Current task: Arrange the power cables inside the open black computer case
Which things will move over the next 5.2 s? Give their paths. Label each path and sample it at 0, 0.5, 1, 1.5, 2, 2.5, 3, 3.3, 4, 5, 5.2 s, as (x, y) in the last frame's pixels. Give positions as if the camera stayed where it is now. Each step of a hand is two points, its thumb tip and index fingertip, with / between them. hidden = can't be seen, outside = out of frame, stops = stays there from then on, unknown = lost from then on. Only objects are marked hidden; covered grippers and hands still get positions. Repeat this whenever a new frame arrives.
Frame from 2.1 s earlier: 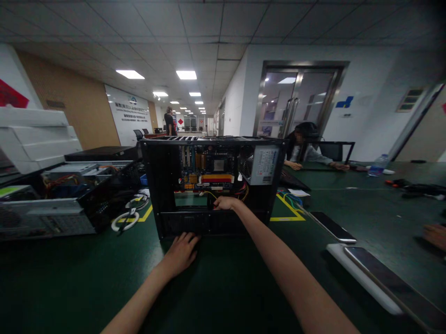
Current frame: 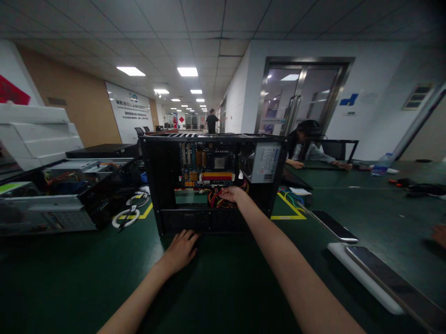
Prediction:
bundle of red, yellow and black power cables: (220, 198) (221, 198) (228, 200) (232, 201) (233, 200) (228, 198) (226, 197) (226, 197) (228, 196) (219, 200) (217, 199)
right hand: (223, 190)/(222, 187) (224, 191)/(222, 188) (228, 192)/(225, 189) (237, 196)/(235, 196) (240, 201)/(237, 201) (227, 204)/(222, 206) (211, 208)/(209, 207) (214, 210)/(212, 208) (215, 214)/(213, 214) (216, 196)/(213, 196) (219, 192)/(217, 192)

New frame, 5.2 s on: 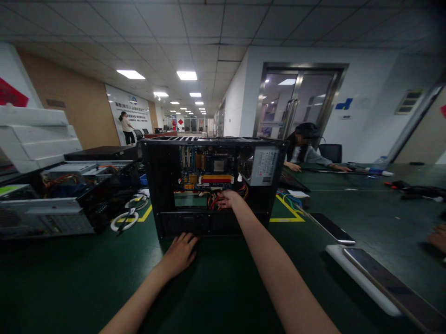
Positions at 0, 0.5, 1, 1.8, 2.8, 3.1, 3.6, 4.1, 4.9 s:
bundle of red, yellow and black power cables: (217, 201) (217, 200) (217, 201) (217, 201) (229, 203) (232, 203) (232, 203) (231, 202) (228, 199)
right hand: (218, 195)/(217, 194) (221, 194)/(217, 195) (220, 194)/(219, 192) (218, 194)/(217, 196) (230, 193)/(226, 191) (237, 194)/(234, 195) (238, 204)/(236, 205) (233, 205)/(227, 207) (214, 216)/(213, 216)

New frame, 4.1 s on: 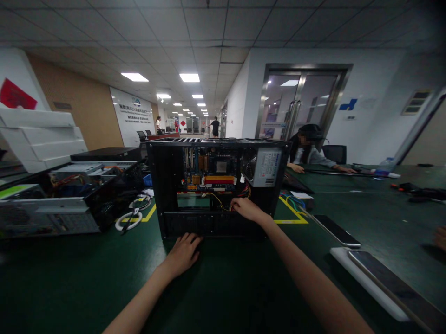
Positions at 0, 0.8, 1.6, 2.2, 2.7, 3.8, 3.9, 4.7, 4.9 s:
bundle of red, yellow and black power cables: (233, 202) (230, 200) (232, 200) (232, 199) (230, 201) (220, 202) stops
right hand: (235, 206)/(230, 208) (217, 217)/(216, 217) (218, 217)/(218, 222) (218, 216)/(217, 216) (216, 211)/(215, 212) (223, 196)/(222, 195) stops

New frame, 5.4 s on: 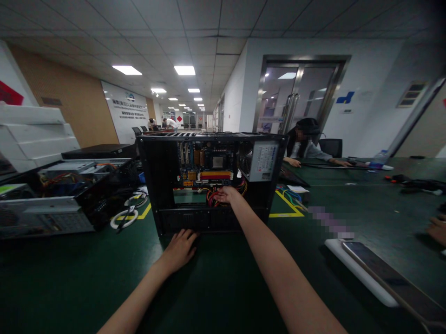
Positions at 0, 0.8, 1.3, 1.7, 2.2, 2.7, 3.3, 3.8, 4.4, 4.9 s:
bundle of red, yellow and black power cables: (215, 198) (216, 198) (215, 198) (215, 198) (221, 201) (224, 199) (228, 201) (231, 199) (231, 198) (227, 196)
right hand: (219, 191)/(218, 189) (218, 189)/(218, 189) (219, 190)/(219, 190) (216, 190)/(217, 192) (214, 199)/(215, 196) (216, 188)/(216, 188) (228, 192)/(226, 193) (236, 203)/(235, 202) (233, 202)/(232, 203) (218, 203)/(218, 203)

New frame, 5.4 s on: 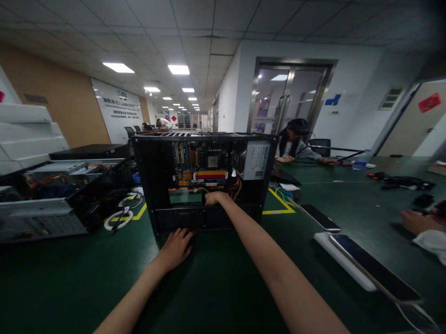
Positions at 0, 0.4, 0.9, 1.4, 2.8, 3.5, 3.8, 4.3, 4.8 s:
bundle of red, yellow and black power cables: (220, 197) (221, 196) (221, 195) (215, 199) stops
right hand: (207, 209)/(205, 206) (206, 210)/(205, 209) (206, 211)/(206, 210) (208, 200)/(206, 198) (214, 189)/(214, 186) (214, 187)/(214, 186) (214, 188)/(214, 186) (213, 187)/(213, 186) (211, 191)/(212, 190)

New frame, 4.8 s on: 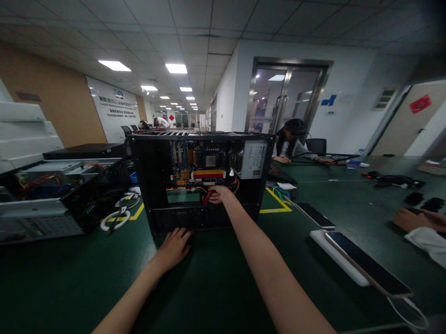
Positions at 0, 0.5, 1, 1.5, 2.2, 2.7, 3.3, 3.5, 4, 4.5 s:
bundle of red, yellow and black power cables: (210, 197) (221, 196) (223, 197) (223, 196) (220, 194) (216, 195) (211, 196) stops
right hand: (209, 191)/(210, 190) (217, 187)/(217, 186) (225, 199)/(224, 201) (221, 199)/(220, 202) (205, 210)/(205, 210) unknown

